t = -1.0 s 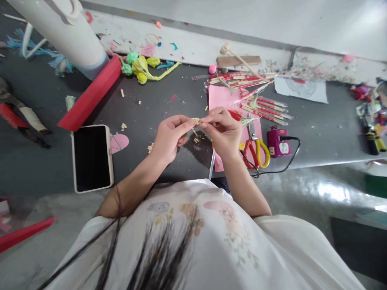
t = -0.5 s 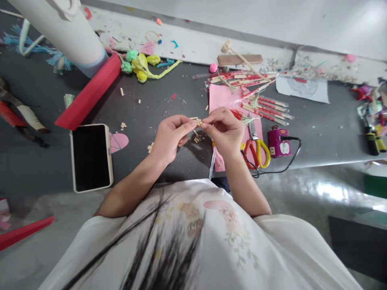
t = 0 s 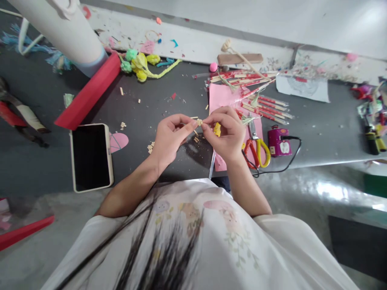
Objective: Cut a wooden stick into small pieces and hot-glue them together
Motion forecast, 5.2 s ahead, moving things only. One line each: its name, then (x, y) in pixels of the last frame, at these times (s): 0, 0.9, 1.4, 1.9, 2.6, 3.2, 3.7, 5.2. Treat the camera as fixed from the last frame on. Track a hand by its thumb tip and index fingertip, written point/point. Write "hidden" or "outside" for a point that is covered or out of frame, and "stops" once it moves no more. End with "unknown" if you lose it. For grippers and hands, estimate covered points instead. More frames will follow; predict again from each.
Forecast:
small cluster of glued wooden pieces: (200, 122) (201, 129) (203, 133) (207, 127) (208, 132) (208, 133) (207, 132) (210, 134)
left hand: (200, 122)/(194, 127) (203, 128)/(195, 133) (209, 132)/(196, 137) (206, 127)/(204, 126) (206, 138)/(204, 134) (205, 136)/(207, 131) (204, 136)/(207, 132) (208, 138)/(207, 134)
right hand: (203, 124)/(203, 124) (203, 129)/(204, 127) (204, 135)/(200, 131) (207, 133)/(206, 128) (207, 138)/(205, 131) (209, 140)/(209, 131) (208, 140)/(206, 131) (207, 142)/(213, 132)

